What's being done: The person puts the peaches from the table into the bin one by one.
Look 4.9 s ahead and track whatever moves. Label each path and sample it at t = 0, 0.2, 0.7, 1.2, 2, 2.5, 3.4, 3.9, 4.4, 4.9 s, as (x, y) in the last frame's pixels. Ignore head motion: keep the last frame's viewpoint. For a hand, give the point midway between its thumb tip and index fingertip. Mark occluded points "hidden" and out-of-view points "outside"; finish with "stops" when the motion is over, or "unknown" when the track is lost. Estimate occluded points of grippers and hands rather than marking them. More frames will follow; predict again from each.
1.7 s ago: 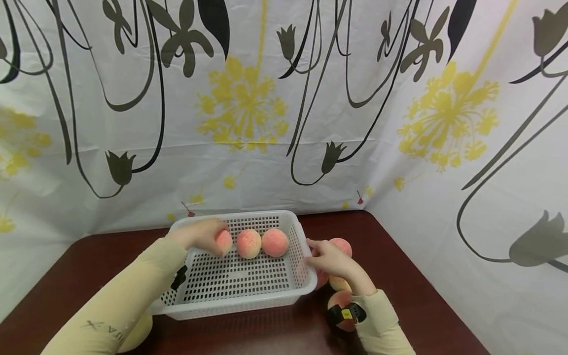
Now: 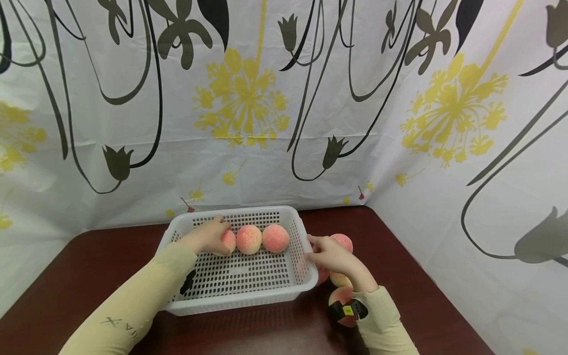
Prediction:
left hand: (235, 239) (236, 237) (236, 238) (229, 239) (230, 237) (200, 227) (134, 304) (139, 308) (140, 313) (140, 314)

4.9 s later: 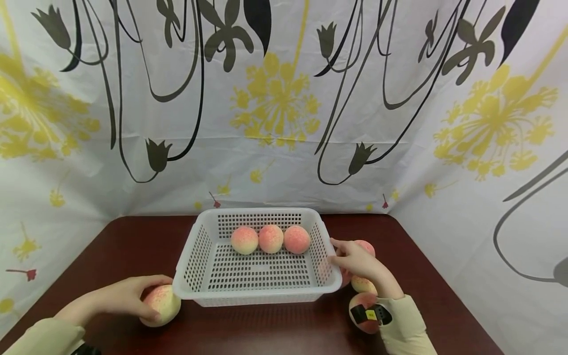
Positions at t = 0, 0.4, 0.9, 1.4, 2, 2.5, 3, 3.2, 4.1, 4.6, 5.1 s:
pink and yellow peach: (160, 306) (151, 304) (132, 295) (119, 274) (130, 257) (165, 239) (198, 233) (210, 235) (219, 242) (219, 248) (219, 250)
left hand: (172, 299) (164, 300) (147, 290) (134, 270) (143, 254) (177, 235) (211, 232) (221, 231) (226, 245) (227, 252) (227, 255)

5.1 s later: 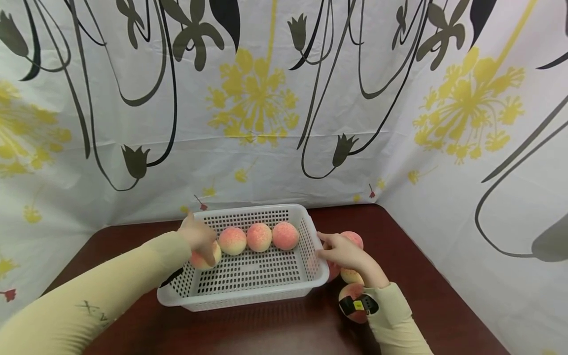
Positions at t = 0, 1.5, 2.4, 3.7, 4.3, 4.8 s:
left hand: (214, 257) (220, 250) (181, 234) (187, 249) (184, 249) (183, 247)
right hand: (320, 242) (320, 242) (320, 242) (330, 238) (345, 247) (356, 246)

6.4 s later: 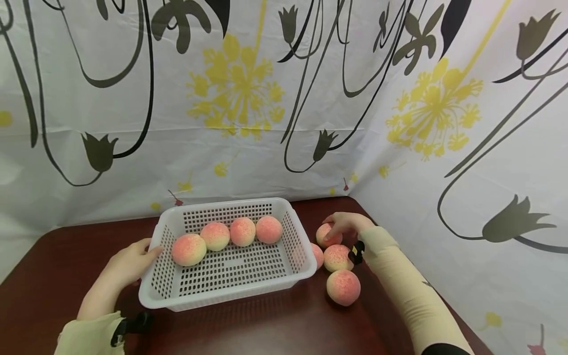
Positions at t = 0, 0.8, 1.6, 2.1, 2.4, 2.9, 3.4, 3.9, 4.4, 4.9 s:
pink and yellow peach: (329, 236) (331, 230) (334, 215) (325, 204) (309, 205) (275, 218) (247, 235) (220, 254) (203, 269) (196, 276)
right hand: (328, 232) (331, 225) (333, 209) (323, 198) (309, 199) (274, 214) (247, 232) (221, 250) (204, 266) (196, 275)

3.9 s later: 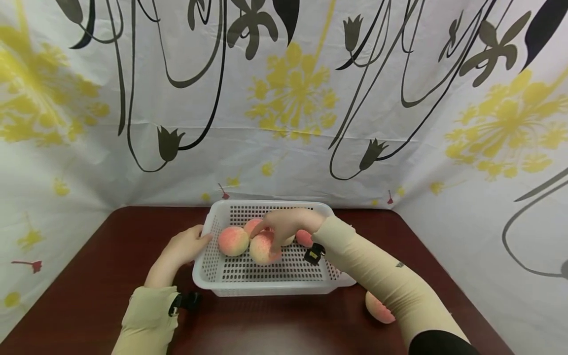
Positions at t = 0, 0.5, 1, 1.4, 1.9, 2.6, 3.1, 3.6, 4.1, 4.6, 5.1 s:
pink and yellow peach: (264, 249) (248, 261) (241, 267) (235, 270) (230, 271) stops
right hand: (267, 246) (250, 259) (242, 265) (237, 270) (233, 270) (231, 260) (291, 228) (361, 242) (379, 261) (382, 270) (382, 270)

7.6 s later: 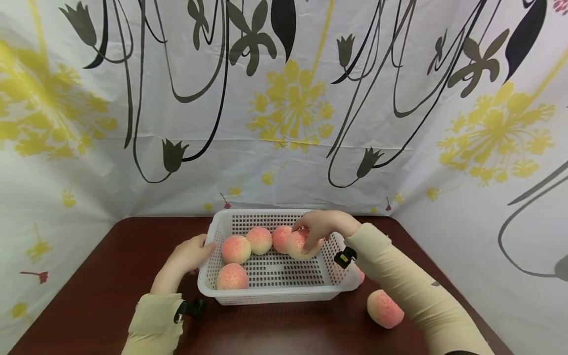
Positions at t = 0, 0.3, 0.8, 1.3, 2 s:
pink and yellow peach: (303, 245) (282, 251) (268, 260) (260, 264) (259, 264)
right hand: (301, 242) (282, 248) (269, 258) (262, 265) (261, 262)

